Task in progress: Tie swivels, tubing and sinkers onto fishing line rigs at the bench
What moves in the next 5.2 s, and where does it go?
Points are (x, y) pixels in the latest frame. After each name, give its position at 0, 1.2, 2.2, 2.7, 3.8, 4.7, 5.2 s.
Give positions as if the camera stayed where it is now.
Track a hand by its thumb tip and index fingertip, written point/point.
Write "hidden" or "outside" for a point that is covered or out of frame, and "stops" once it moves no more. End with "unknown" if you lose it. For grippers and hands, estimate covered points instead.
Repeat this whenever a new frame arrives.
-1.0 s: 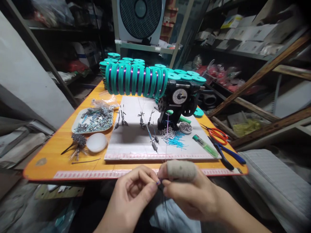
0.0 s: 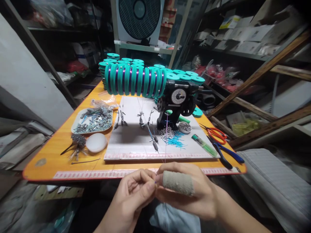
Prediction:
fishing line rig with swivel and sinker: (157, 183) (149, 169) (151, 175) (151, 174) (151, 175) (157, 175) (157, 176)
left hand: (156, 179)/(152, 192) (138, 167)/(139, 169) (157, 163)/(154, 169) (154, 158)/(151, 166) (163, 165)/(165, 166) (158, 164)/(159, 173) (155, 166)/(156, 175)
right hand: (157, 193)/(155, 191) (160, 173)/(151, 170) (161, 175)/(152, 175) (163, 177)/(154, 175) (160, 177)/(154, 181) (165, 175)/(159, 174) (163, 174)/(159, 176)

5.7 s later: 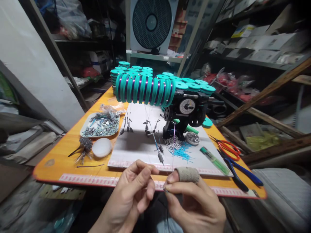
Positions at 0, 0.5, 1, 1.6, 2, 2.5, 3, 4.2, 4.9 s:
fishing line rig with swivel and sinker: (165, 188) (158, 184) (157, 183) (153, 181) (152, 183) (153, 189) (151, 192) (129, 198) (134, 192)
thin metal needle: (90, 166) (90, 166) (90, 166) (90, 166) (90, 166) (90, 166) (90, 166) (90, 166) (86, 170)
left hand: (155, 167)/(153, 175) (152, 184)/(153, 185) (150, 188)/(152, 188) (145, 178)/(147, 184) (140, 191)/(149, 184) (143, 193)/(154, 196) (146, 191)/(145, 196) (88, 173)/(96, 164) (87, 174)/(91, 177)
right hand: (168, 188)/(167, 189) (161, 186)/(159, 184) (161, 184)/(157, 185) (162, 186)/(156, 182) (160, 187)/(154, 184) (161, 191)/(155, 188) (163, 192)/(156, 191) (135, 197)/(129, 201) (136, 193)/(133, 196)

